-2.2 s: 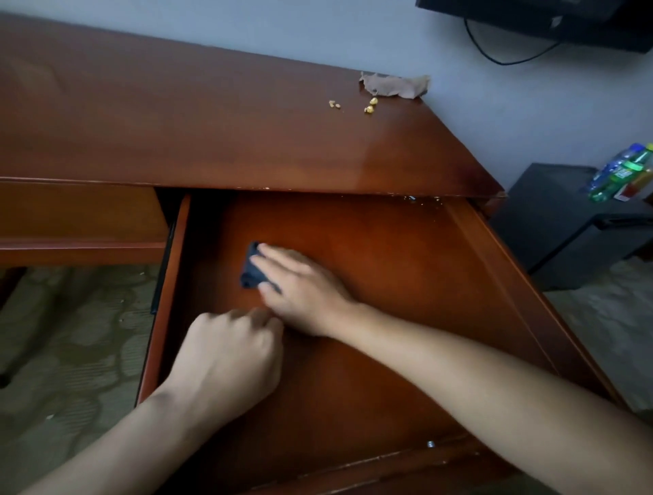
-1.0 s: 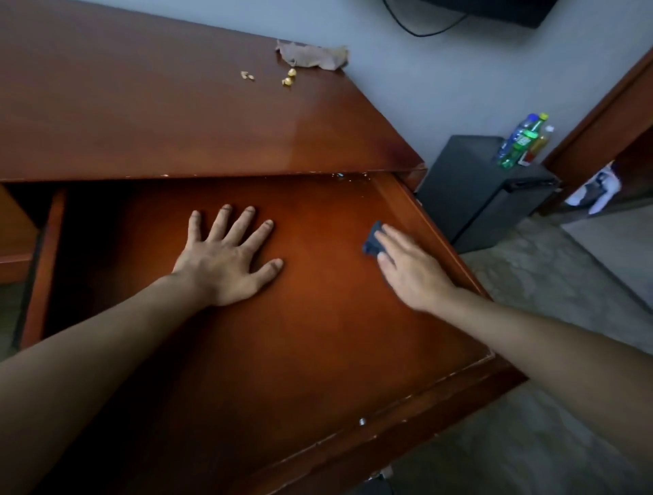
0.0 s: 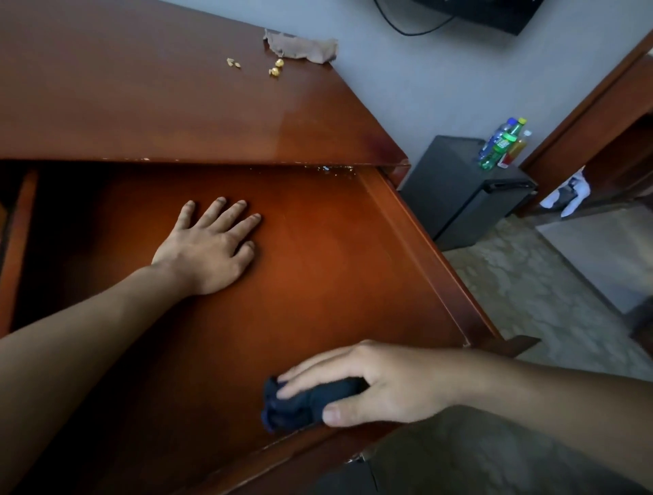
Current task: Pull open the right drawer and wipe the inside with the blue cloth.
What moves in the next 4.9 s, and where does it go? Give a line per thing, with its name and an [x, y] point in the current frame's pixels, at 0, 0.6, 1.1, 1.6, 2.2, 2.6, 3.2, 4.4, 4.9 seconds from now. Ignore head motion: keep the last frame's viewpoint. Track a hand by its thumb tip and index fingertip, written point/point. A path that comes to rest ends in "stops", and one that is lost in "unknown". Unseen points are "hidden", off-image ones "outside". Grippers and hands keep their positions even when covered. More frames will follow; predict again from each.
blue cloth: [306, 403] [382, 196] [410, 235] [121, 317] [62, 253] [4, 198] [36, 171] [373, 169] [416, 306]
left hand: [254, 238]/[258, 206] [255, 241]/[262, 209] [259, 240]/[260, 209] [40, 281]/[43, 238] [10, 277]/outside outside outside [220, 173]/[211, 108] [326, 400]/[318, 301]
right hand: [324, 411]/[281, 390] [380, 218]/[376, 203] [435, 269]/[422, 250] [122, 279]/[109, 260] [66, 214]/[57, 206] [3, 207]/outside [41, 146]/[36, 99] [398, 176]/[395, 142] [424, 299]/[429, 306]

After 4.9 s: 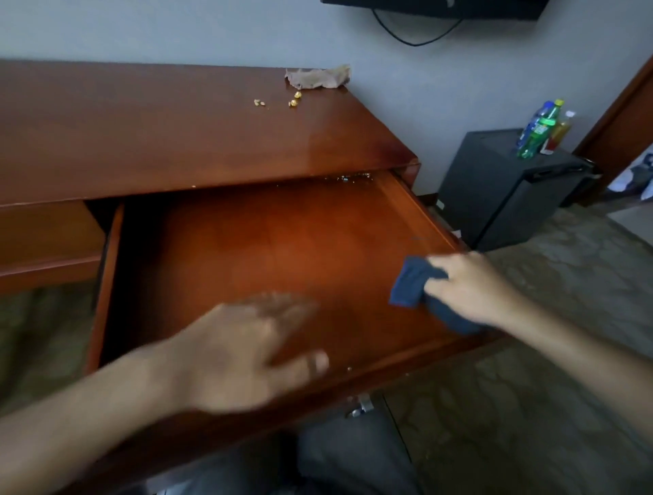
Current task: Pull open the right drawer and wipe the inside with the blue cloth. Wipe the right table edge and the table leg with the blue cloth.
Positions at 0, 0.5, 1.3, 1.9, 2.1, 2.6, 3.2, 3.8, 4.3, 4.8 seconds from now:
blue cloth: [423, 289] [250, 386] [256, 207] [250, 156] [249, 158] [347, 173] [307, 191] [366, 274] [243, 223] [338, 219]
wooden drawer with ring pull: [281, 291] [293, 296] [288, 227] [287, 222] [284, 219] [296, 225] stops
left hand: [325, 353]/[322, 282] [272, 399]/[258, 310] [254, 236]/[201, 172] [235, 202]/[207, 173] [230, 196]/[207, 183] [197, 171]/[194, 149] stops
right hand: [427, 280]/[437, 289] [239, 401]/[263, 392] [275, 207]/[261, 198] [268, 207]/[260, 146] [262, 191]/[261, 149] [356, 181]/[357, 193] [296, 179]/[313, 179] [360, 250]/[364, 252] [235, 240]/[242, 237] [340, 214]/[356, 220]

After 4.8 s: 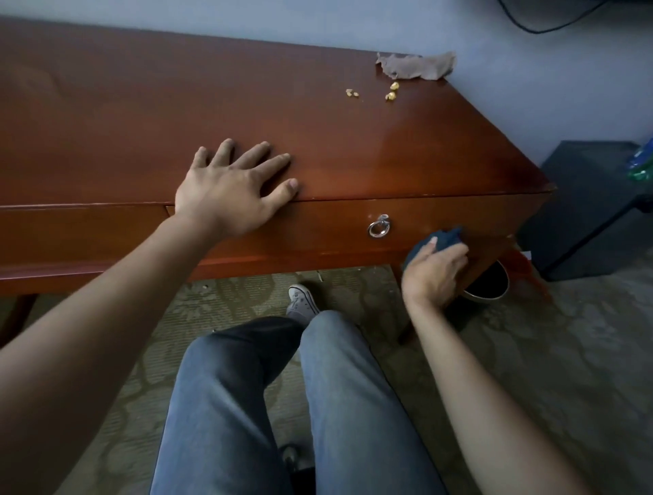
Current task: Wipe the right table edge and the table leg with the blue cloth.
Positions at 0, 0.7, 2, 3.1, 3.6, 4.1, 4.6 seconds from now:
blue cloth: [434, 245] [372, 250] [522, 231] [535, 166] [528, 274] [463, 300] [427, 319]
left hand: [295, 178]/[286, 146] [286, 181]/[282, 152] [513, 205]/[517, 159] [497, 210]/[497, 153] [515, 215]/[558, 170] [528, 213]/[570, 178] [523, 212]/[567, 178]
right hand: [440, 240]/[456, 248] [369, 263]/[383, 257] [518, 231]/[522, 238] [533, 171]/[538, 182] [551, 259]/[554, 264] [466, 300]/[472, 291] [437, 318]/[432, 314]

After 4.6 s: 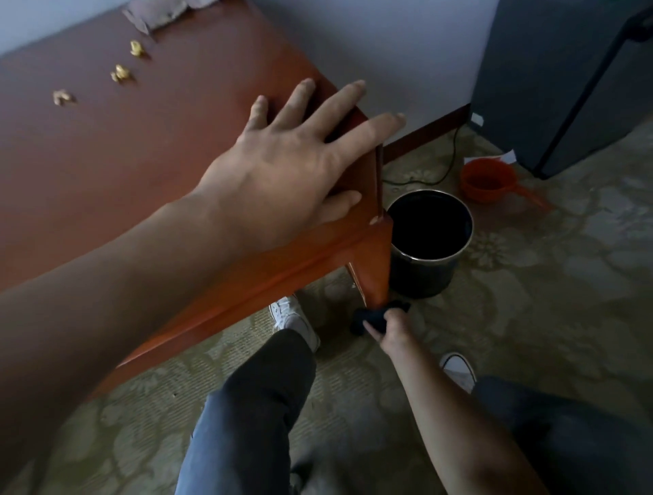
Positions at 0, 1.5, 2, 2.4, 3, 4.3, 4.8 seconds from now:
blue cloth: [375, 317] [384, 322] [367, 316] [434, 206] [154, 132] [114, 154] [114, 154]
yellow popcorn pieces: [129, 61] [129, 61] [129, 61] [129, 61] [129, 61] [124, 49] [169, 33]
left hand: [355, 192]/[396, 101] [352, 196]/[392, 113] [360, 192]/[398, 104] [348, 176]/[354, 75] [70, 207]/[97, 214] [40, 128]/[52, 124] [60, 88]/[70, 101]
right hand: [385, 313]/[382, 306] [384, 330]/[388, 325] [375, 307]/[377, 301] [432, 205]/[450, 184] [161, 161]/[167, 103] [121, 60]/[122, 49] [129, 74]/[122, 75]

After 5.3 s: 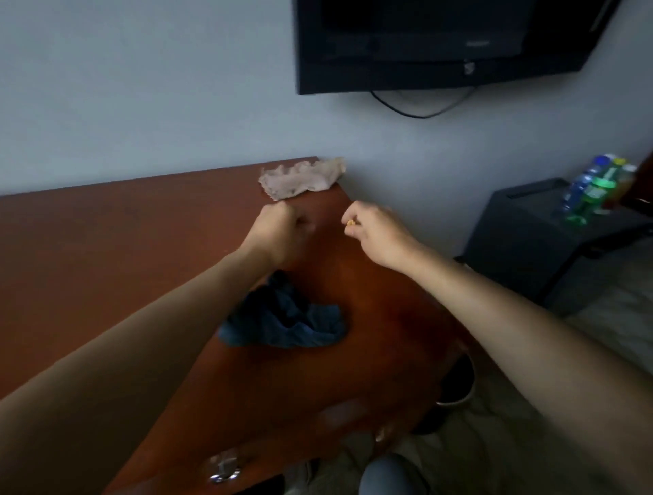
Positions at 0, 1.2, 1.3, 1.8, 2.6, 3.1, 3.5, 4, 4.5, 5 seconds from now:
blue cloth: [283, 318] [253, 322] [233, 321] [249, 223] [339, 248] [213, 274] outside [298, 257] [153, 253] [402, 305]
left hand: [299, 230]/[294, 239] [256, 252]/[256, 242] [232, 264]/[231, 248] [159, 254]/[161, 239] [315, 236]/[306, 203] [266, 265]/[250, 280] outside [287, 278]/[298, 253] [170, 271]/[164, 252] [411, 291]/[423, 271]
right hand: [350, 226]/[346, 220] [259, 331]/[247, 299] [233, 342]/[223, 318] [252, 219]/[245, 217] [324, 230]/[318, 222] [371, 260]/[365, 247] [369, 262]/[365, 251] [367, 260]/[363, 252] [375, 260]/[368, 253] [395, 276]/[394, 246]

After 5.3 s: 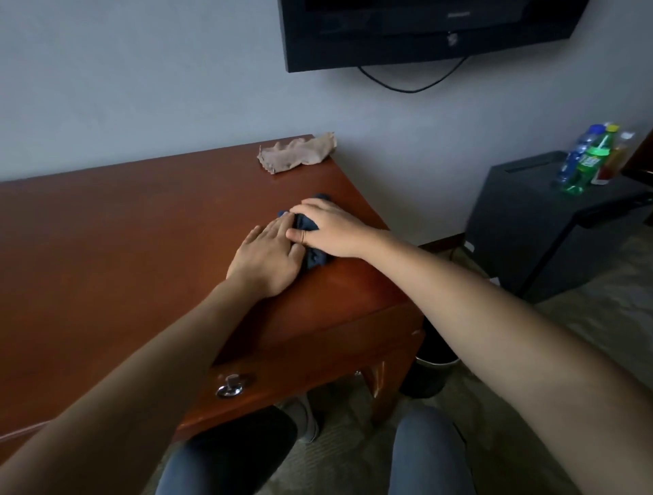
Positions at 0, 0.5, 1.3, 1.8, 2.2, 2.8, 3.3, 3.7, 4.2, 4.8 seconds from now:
blue cloth: [309, 235] [370, 256] [384, 412] [378, 363] [377, 379] [373, 363] [364, 370] [375, 409] [377, 382] [421, 385]
left hand: [298, 237]/[290, 209] [326, 249]/[322, 228] [389, 433]/[382, 384] [373, 366]/[364, 348] [372, 390]/[371, 378] [369, 373]/[370, 359] [371, 358]/[374, 355] [365, 385]/[380, 395] [377, 376]/[379, 377] [445, 301]/[446, 271]
right hand: [283, 232]/[294, 208] [373, 236]/[397, 239] [385, 398]/[378, 392] [395, 367]/[414, 343] [400, 365]/[419, 342] [403, 371]/[416, 339] [393, 370]/[410, 345] [398, 380]/[414, 336] [406, 369]/[406, 371] [428, 381]/[421, 372]

